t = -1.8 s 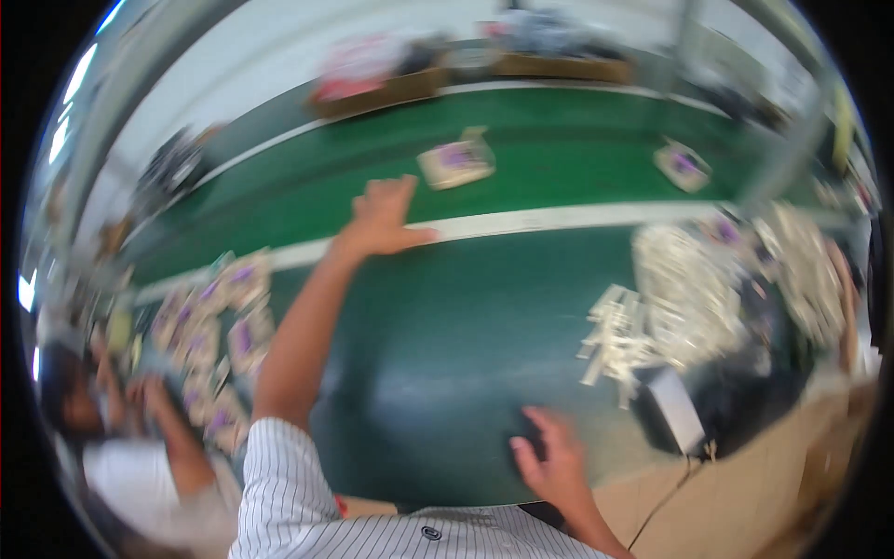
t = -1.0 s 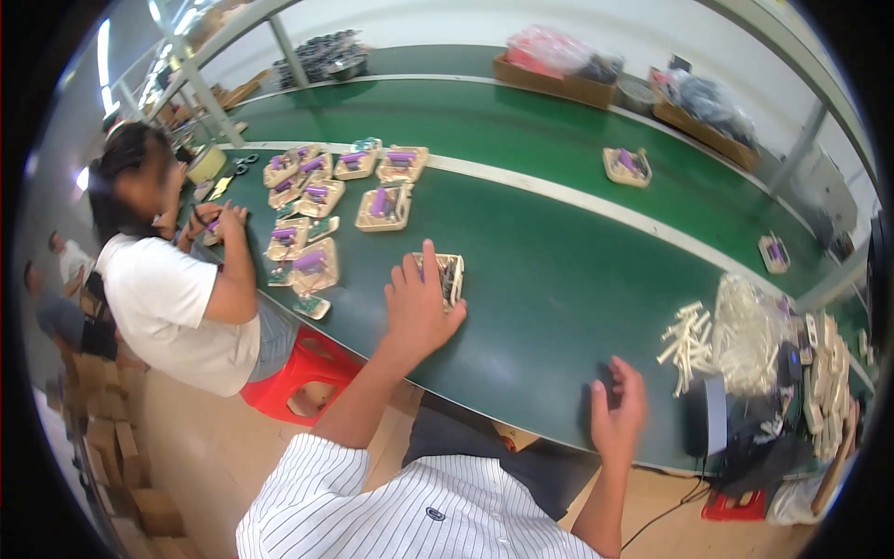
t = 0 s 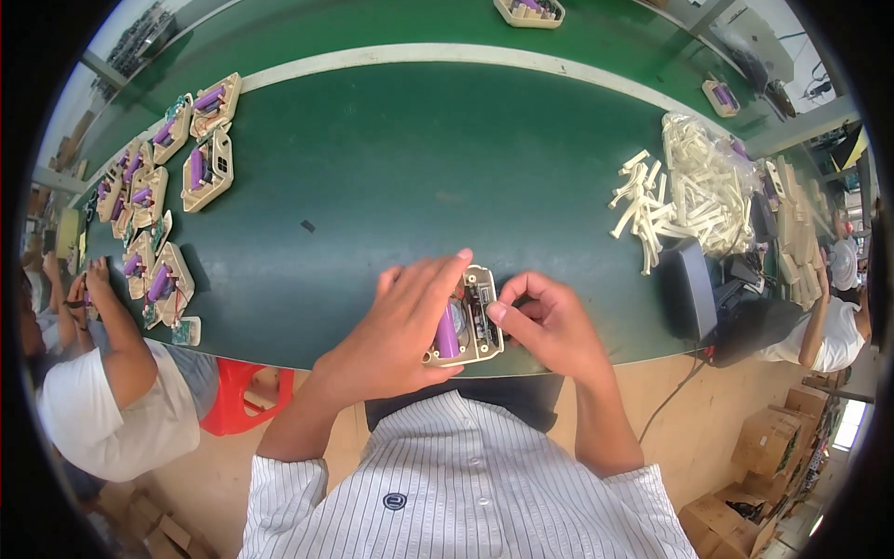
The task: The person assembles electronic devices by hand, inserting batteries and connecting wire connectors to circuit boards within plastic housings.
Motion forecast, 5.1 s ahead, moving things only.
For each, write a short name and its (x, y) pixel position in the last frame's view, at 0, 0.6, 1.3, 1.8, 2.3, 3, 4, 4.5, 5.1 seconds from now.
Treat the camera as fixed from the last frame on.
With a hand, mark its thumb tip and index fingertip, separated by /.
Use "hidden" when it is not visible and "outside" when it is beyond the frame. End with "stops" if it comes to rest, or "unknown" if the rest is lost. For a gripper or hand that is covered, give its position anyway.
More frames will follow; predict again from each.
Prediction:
beige housing with purple battery: (461, 316) (450, 310) (444, 319) (436, 316) (444, 305) (444, 302) (430, 297) (451, 299) (436, 303)
cream loop strap: hidden (618, 226) (586, 249) (520, 264) (510, 271) (504, 283) (510, 286) (505, 288) (504, 271)
left hand: (455, 369)/(467, 253) (430, 369)/(449, 251) (451, 347)/(467, 290) (467, 384)/(500, 266) (449, 377)/(480, 273) (450, 377)/(479, 281) (456, 362)/(493, 295) (442, 370)/(481, 301) (444, 356)/(486, 271)
right hand: (490, 307)/(501, 311) (631, 227)/(626, 209) (598, 255)/(586, 244) (519, 268)/(510, 260) (495, 283)/(490, 271) (500, 295)/(497, 282) (511, 289)/(508, 278) (505, 297)/(501, 284) (520, 288)/(516, 246)

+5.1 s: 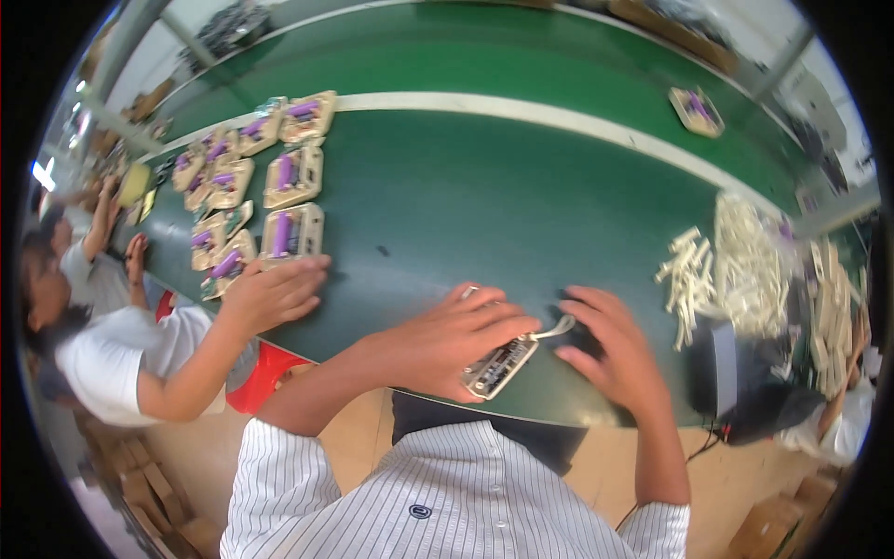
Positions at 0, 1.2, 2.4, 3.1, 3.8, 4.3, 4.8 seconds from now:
beige housing with purple battery: (492, 347) (601, 116) stops
beige housing with purple battery: (292, 235) (301, 236) (448, 339) (423, 334) (423, 337) (412, 337) (408, 328)
left hand: (484, 392)/(538, 326) (304, 291)/(289, 206) (475, 374)/(458, 314) (445, 327)/(439, 314) (447, 322)/(452, 312) (451, 325)/(446, 313) (433, 312)/(445, 305)
right hand: (565, 346)/(569, 308) (490, 362)/(490, 325) (495, 315)/(500, 311) (483, 330)/(491, 272) (491, 375)/(463, 326) (471, 366)/(458, 305) (474, 324)/(468, 300)

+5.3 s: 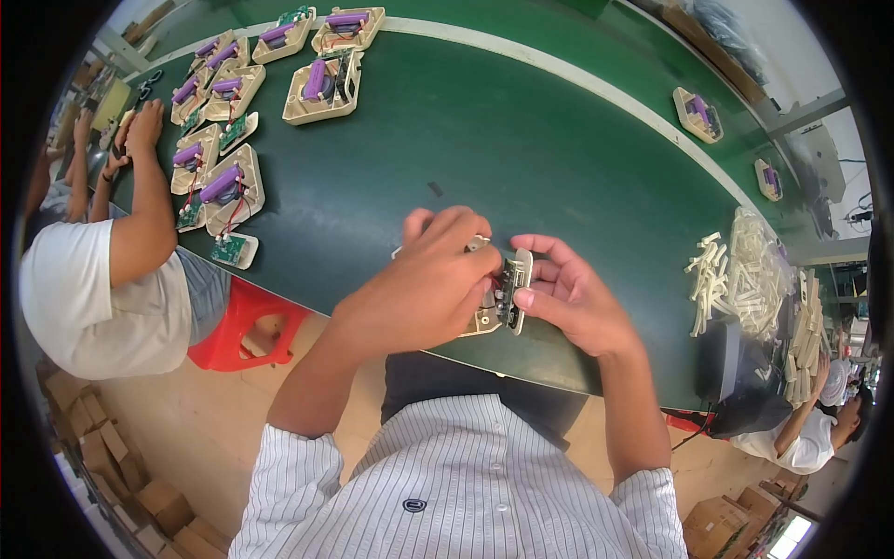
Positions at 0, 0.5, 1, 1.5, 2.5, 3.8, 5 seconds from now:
beige housing with purple battery: (454, 289) (439, 294) (432, 295) (430, 291) (415, 287) (433, 294) (434, 289)
left hand: (479, 290)/(488, 272) (472, 354)/(471, 300) (472, 349)/(471, 295) (464, 344)/(463, 286) (438, 338)/(436, 275) (464, 341)/(457, 282) (466, 341)/(456, 282)
right hand: (513, 293)/(508, 248) (503, 294)/(491, 260) (506, 291)/(495, 255) (495, 296)/(486, 254) (472, 293)/(469, 252) (487, 295)/(484, 254) (491, 303)/(487, 248)

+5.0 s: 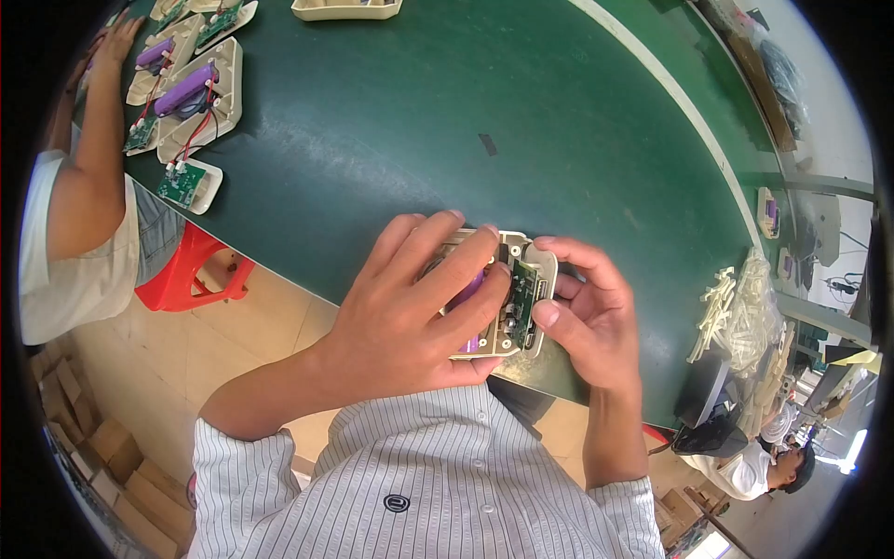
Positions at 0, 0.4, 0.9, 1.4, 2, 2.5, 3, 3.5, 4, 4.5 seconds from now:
beige housing with purple battery: (482, 293) (499, 303) (529, 319) (589, 309) (589, 309) (562, 299) stops
cream loop strap: hidden hidden hidden hidden (759, 295) (693, 230) (640, 260) (640, 276) (640, 277) (632, 276)
left hand: (485, 344)/(495, 277) (499, 354)/(514, 289) (499, 335)/(548, 240) (499, 358)/(584, 225) (509, 393)/(599, 244) (530, 360)/(602, 244) (523, 362)/(606, 242) (514, 354)/(602, 267) (518, 353)/(602, 276) (516, 349)/(597, 275)
right hand: (531, 309)/(539, 240) (540, 306)/(565, 233) (563, 301)/(573, 246) (695, 291)/(701, 274) (752, 282)/(748, 278) (680, 225)/(676, 219) (619, 256)/(605, 244) (603, 277)/(605, 264) stops

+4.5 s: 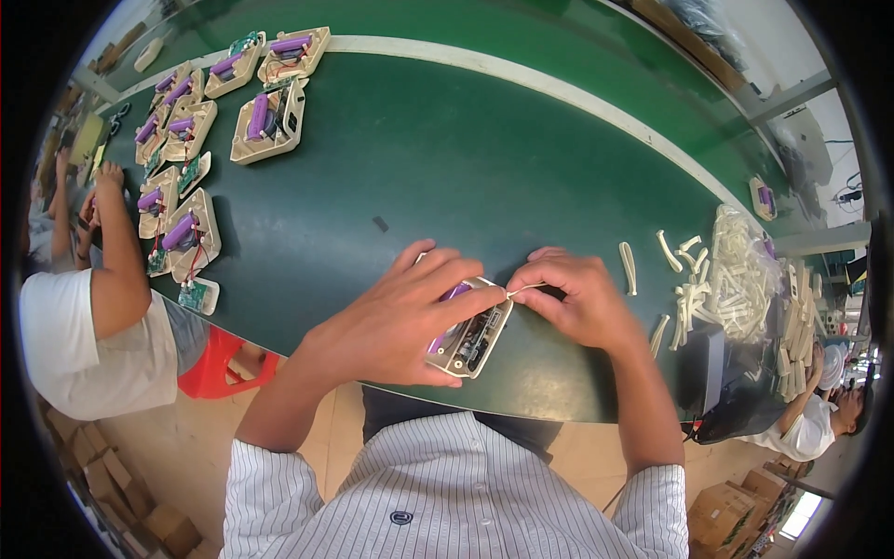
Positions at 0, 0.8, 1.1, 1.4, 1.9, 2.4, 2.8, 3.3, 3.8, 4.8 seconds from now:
beige housing with purple battery: (464, 321) (464, 334) (474, 325) (466, 327) (465, 339) (513, 250) (610, 60) (629, 65) stops
beige housing with purple battery: (268, 123) (268, 123) (268, 123) (268, 123) (268, 123) (268, 123) (268, 123) (268, 123) (284, 143) (479, 346)
cream loop strap: (525, 289) (532, 293) (532, 288) (540, 264) (555, 220) (568, 177) (613, 45) (621, 45) (621, 45) hidden
cream loop strap: (629, 268) (629, 268) (629, 268) (629, 268) (629, 268) (629, 268) (629, 268) (629, 268) (629, 268) (576, 307)
left hand: (453, 377)/(501, 298) (448, 367)/(505, 280) (446, 357)/(504, 290) (463, 358)/(516, 297) (464, 346)/(515, 287) (504, 265)/(548, 157) (578, 104)/(588, 28) (497, 106)/(478, 5) (286, 189)/(263, 85) (461, 428)/(499, 312)
right hand: (515, 297)/(515, 286) (536, 301)/(536, 260) (529, 299)/(525, 270) (533, 290)/(530, 284) (541, 273)/(536, 266) (578, 355)/(592, 321) (517, 382)/(530, 356) (539, 367)/(548, 343) (538, 367)/(552, 346) (582, 330)/(568, 306)

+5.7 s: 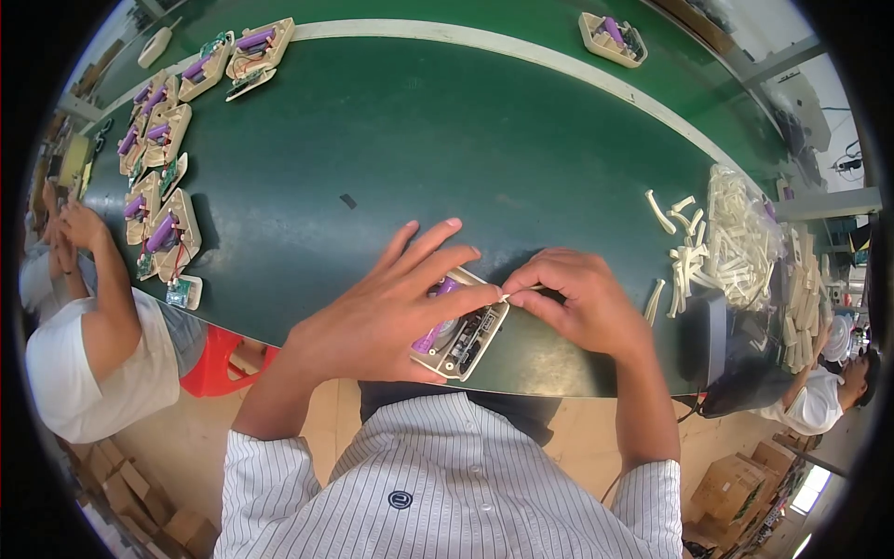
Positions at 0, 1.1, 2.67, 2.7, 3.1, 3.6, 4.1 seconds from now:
beige housing with purple battery: (457, 324) (453, 328) (566, 12) stops
beige housing with purple battery and green circuit board: (260, 49) (260, 49) (260, 56) (262, 57) (370, 156) (460, 308) (458, 303)
cream loop strap: (521, 292) (517, 290) outside stops
left hand: (447, 376)/(489, 292) (444, 367)/(502, 286) (311, 21)/(291, 26) (307, 26)/(291, 35) (393, 142)/(349, 119) (467, 350)/(477, 276) (469, 351)/(476, 291)
right hand: (515, 301)/(514, 289) (534, 305)/(529, 271) (552, 337)/(563, 314) (553, 335)/(563, 312) (550, 335)/(560, 315) (520, 276)/(530, 252) (514, 307)/(524, 282)

